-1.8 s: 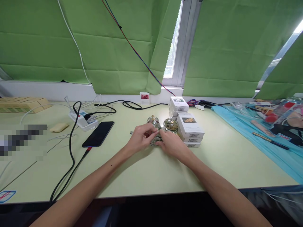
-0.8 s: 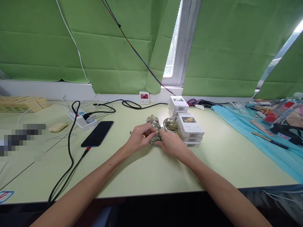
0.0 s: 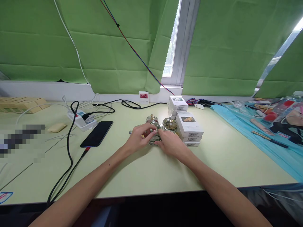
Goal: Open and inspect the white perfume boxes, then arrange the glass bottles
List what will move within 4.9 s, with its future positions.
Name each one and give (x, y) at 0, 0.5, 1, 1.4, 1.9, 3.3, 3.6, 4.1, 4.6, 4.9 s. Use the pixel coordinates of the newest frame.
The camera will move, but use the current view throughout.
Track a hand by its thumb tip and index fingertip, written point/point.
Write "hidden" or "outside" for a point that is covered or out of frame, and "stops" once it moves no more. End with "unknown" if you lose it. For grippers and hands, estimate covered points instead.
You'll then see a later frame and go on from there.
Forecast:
left hand: (156, 132)/(156, 132) (156, 132)/(157, 131) (156, 132)/(157, 130) (156, 133)/(157, 129) (143, 120)/(141, 121) (134, 131)/(133, 133) (133, 131)/(133, 133) (133, 135)/(133, 134) (134, 135)/(133, 135) (134, 131)/(132, 132)

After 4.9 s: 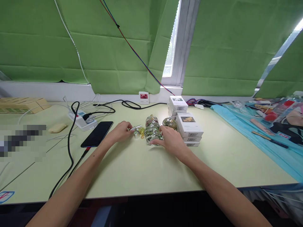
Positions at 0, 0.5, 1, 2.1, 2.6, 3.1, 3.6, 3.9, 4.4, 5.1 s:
small silver bottle cap: (132, 129) (134, 121) (145, 127) (150, 129) (151, 128) (159, 119) (159, 119) (160, 119) (161, 118) (164, 121)
left hand: (134, 131)/(132, 132) (135, 123)/(133, 123) (150, 126)/(150, 123) (155, 132)/(155, 129) (155, 131)/(155, 128) (155, 133)/(152, 125) (157, 140)/(150, 132) (157, 139)/(150, 135) stops
right hand: (150, 142)/(159, 135) (149, 139)/(159, 129) (149, 134)/(154, 119) (158, 130)/(150, 126) (159, 129)/(151, 126) (161, 124)/(157, 116) (161, 123)/(157, 119) (162, 124)/(159, 118) (165, 122)/(161, 114) (167, 122)/(162, 118)

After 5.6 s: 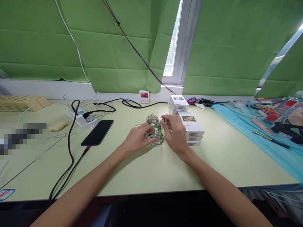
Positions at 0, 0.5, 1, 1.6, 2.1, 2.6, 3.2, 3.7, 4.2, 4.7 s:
small silver bottle cap: (162, 120) (156, 122) (154, 124) (155, 125) stops
right hand: (164, 122)/(161, 120) (160, 124)/(155, 123) (158, 126)/(153, 127) (157, 128)/(152, 129) (156, 128)/(152, 130) (156, 129)/(152, 131) (156, 129)/(153, 132) (157, 129)/(153, 132) stops

